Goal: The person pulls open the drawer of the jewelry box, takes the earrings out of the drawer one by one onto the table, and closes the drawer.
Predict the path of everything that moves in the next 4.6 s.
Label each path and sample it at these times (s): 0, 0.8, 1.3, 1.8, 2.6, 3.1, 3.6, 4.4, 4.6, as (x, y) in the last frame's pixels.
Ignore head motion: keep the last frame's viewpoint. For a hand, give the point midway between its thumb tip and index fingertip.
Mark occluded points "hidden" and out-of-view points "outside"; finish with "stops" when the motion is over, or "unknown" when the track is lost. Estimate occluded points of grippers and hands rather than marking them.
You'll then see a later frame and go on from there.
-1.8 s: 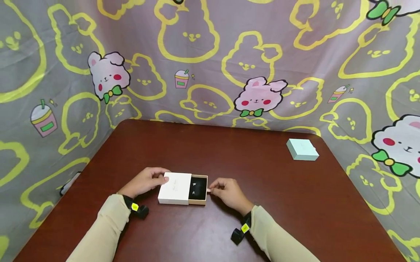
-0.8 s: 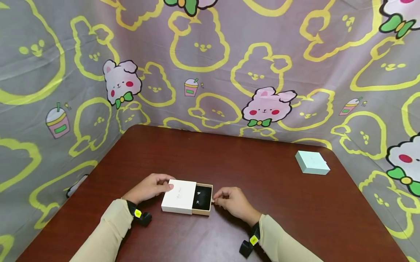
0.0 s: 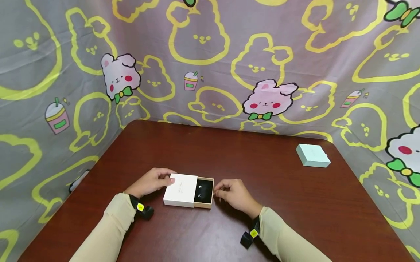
right hand: (214, 193) (212, 186) (209, 185) (205, 182) (200, 180) (197, 183) (195, 184) stops

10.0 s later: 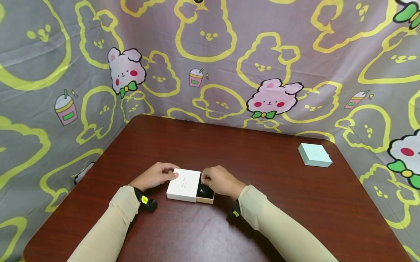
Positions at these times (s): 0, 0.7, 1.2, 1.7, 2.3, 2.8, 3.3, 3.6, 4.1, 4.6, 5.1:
small silver earring: (203, 182) (203, 182) (205, 181) (208, 181) (212, 180) (215, 179) (219, 179) (222, 179) stops
right hand: (202, 183) (203, 182) (204, 182) (207, 181) (211, 180) (215, 179) (220, 178) (222, 179) stops

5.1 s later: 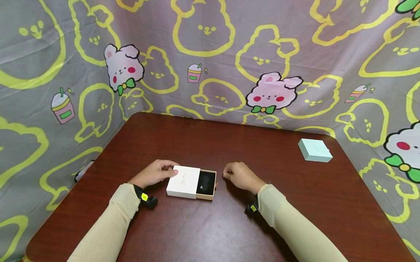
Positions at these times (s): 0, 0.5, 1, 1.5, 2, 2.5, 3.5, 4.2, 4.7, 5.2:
right hand: (224, 177) (224, 176) (223, 177) (224, 176) (226, 176) (227, 174) (224, 174) (218, 176) (213, 177) (208, 180)

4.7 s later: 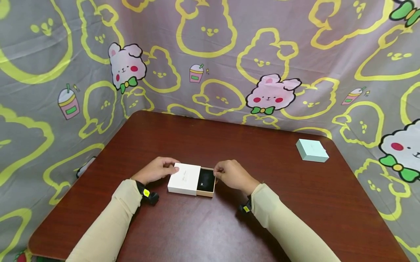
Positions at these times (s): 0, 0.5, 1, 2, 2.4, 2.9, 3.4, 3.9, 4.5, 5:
right hand: (214, 175) (209, 178) (205, 179) (200, 183) stops

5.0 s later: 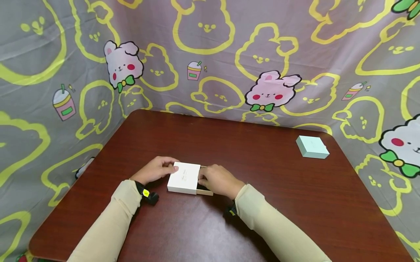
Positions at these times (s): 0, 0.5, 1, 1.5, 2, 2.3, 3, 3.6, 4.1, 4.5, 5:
small silver earring: hidden hidden hidden hidden hidden (202, 181) (204, 181) (207, 180) (209, 180) (211, 178) (215, 177)
right hand: (199, 183) (199, 183) (199, 183) (200, 183) (200, 182) (201, 181) (203, 182) (206, 181) (208, 181) (211, 180) (215, 179)

